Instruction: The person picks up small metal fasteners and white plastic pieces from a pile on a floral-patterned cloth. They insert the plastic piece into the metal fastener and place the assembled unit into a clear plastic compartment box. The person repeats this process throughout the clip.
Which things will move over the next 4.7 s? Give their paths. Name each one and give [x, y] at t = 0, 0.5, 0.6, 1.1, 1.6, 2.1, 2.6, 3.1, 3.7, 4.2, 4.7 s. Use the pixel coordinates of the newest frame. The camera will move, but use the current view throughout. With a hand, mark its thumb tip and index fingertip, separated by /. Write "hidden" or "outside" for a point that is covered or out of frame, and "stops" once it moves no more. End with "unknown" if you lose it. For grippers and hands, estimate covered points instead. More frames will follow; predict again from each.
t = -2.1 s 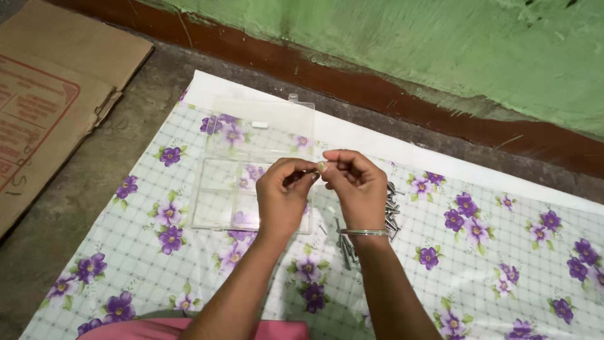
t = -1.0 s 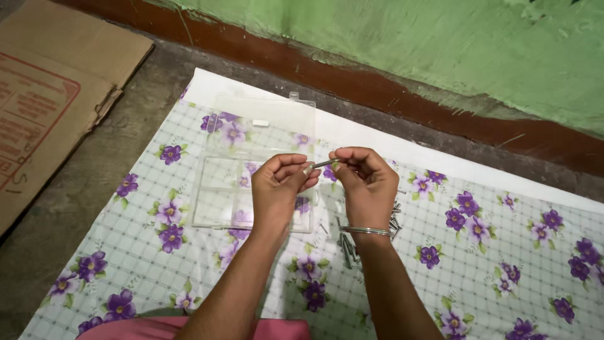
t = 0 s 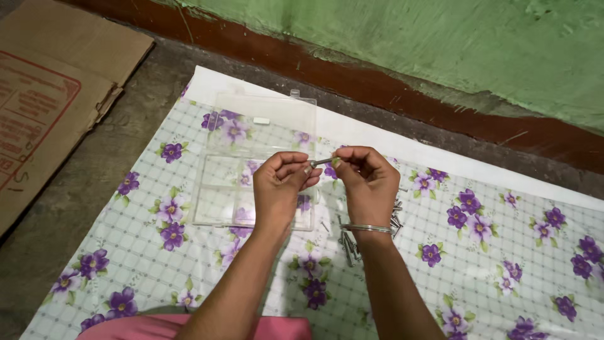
long silver screw: [323, 161] [323, 160] [323, 161] [322, 159] [318, 161] [315, 162] [320, 165] [317, 163] [303, 168] [303, 175] [307, 178]
left hand: [306, 167]/[308, 158] [306, 165]/[307, 157] [307, 166]/[308, 157] [306, 167]/[304, 157] [300, 159]/[298, 152] [317, 168]/[311, 160] [323, 169]/[317, 165] [313, 166]/[313, 157] [291, 188]/[289, 150] [300, 185]/[291, 156] [297, 196]/[294, 158]
right hand: [337, 160]/[338, 154] [339, 160]/[341, 153] [339, 159]/[341, 152] [339, 160]/[341, 153] [334, 169]/[334, 159] [322, 181]/[319, 167] [321, 174]/[322, 170] [321, 174]/[325, 153] [310, 167]/[309, 161] [304, 180]/[306, 173] [309, 183]/[310, 174]

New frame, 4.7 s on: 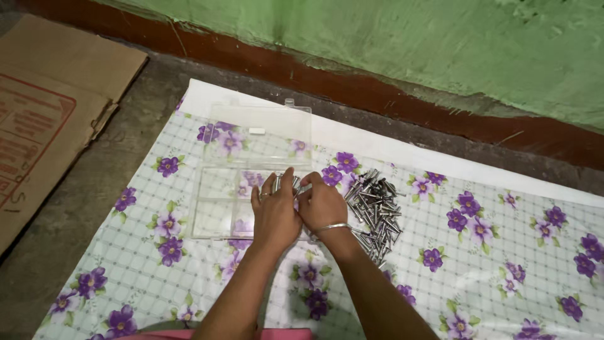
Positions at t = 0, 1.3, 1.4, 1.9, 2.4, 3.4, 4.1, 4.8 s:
long silver screw: hidden hidden hidden hidden [348, 220] [317, 193] stops
left hand: [292, 207]/[289, 169] [315, 217]/[314, 182] [328, 228]/[323, 192] [374, 252]/[374, 232] [354, 239]/[346, 216] [312, 194]/[310, 189] stops
right hand: [305, 194]/[305, 185] [318, 195]/[320, 195] [326, 196]/[331, 200] [375, 235]/[377, 229] [347, 228]/[358, 229] [316, 198]/[319, 190] [312, 194]/[321, 189] [316, 193]/[322, 186]

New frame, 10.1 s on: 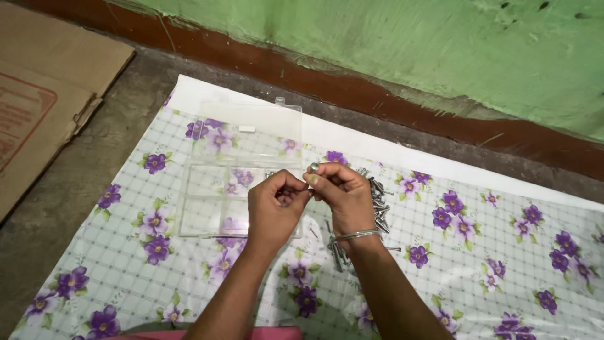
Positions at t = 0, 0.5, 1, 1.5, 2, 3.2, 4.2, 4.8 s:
long silver screw: [312, 175] [313, 175] [313, 174] [313, 174] [306, 172] [309, 171] [290, 173] [301, 178]
left hand: [310, 191]/[303, 192] [311, 192]/[304, 190] [313, 189]/[309, 191] [311, 191]/[311, 191] [313, 198]/[313, 198] [292, 182]/[296, 171] [290, 180]/[289, 171] [299, 185]/[299, 180]
right hand: [312, 178]/[314, 175] [315, 176]/[313, 172] [318, 173]/[309, 169] [315, 175]/[313, 173] [309, 178]/[309, 173] [317, 172]/[317, 163] [300, 186]/[300, 180] [302, 187]/[300, 182]

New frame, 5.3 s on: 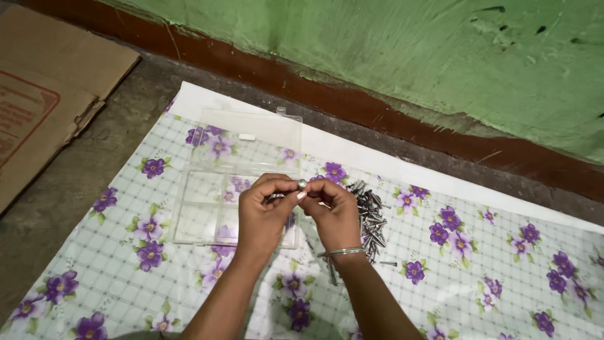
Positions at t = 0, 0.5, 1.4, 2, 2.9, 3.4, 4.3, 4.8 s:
long silver screw: [302, 187] [303, 185] [299, 182] [300, 184] [299, 184] [292, 184] [287, 189] [288, 196]
left hand: [298, 193]/[299, 188] [301, 194]/[301, 188] [304, 191]/[304, 186] [300, 193]/[299, 184] [293, 192]/[299, 181] [288, 190]/[286, 178] [281, 211]/[278, 192] [279, 215]/[276, 197]
right hand: [303, 198]/[302, 193] [300, 197]/[304, 194] [297, 199]/[305, 197] [297, 202]/[306, 199] [299, 200]/[303, 195] [302, 193]/[299, 182] [284, 193]/[287, 188] [295, 198]/[288, 182]

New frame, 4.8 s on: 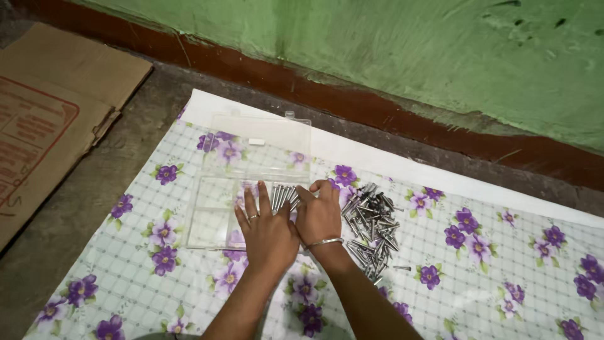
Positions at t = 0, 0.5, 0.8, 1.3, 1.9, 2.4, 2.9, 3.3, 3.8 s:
long silver screw: hidden hidden hidden hidden [303, 200] [304, 187] [308, 185] stops
left hand: [289, 222]/[285, 204] [318, 238]/[321, 223] [344, 274]/[339, 270] [337, 277]/[336, 267] [304, 202]/[304, 189] [305, 190]/[302, 189] [310, 189]/[308, 186] [311, 190]/[306, 183] [312, 193]/[308, 189]
right hand: [304, 204]/[298, 188] [338, 207]/[333, 203] [360, 255]/[361, 254] [341, 256]/[343, 250] [315, 206]/[312, 203] [311, 198]/[305, 193] [313, 197]/[309, 189] [311, 199]/[312, 196] [311, 200]/[315, 199]

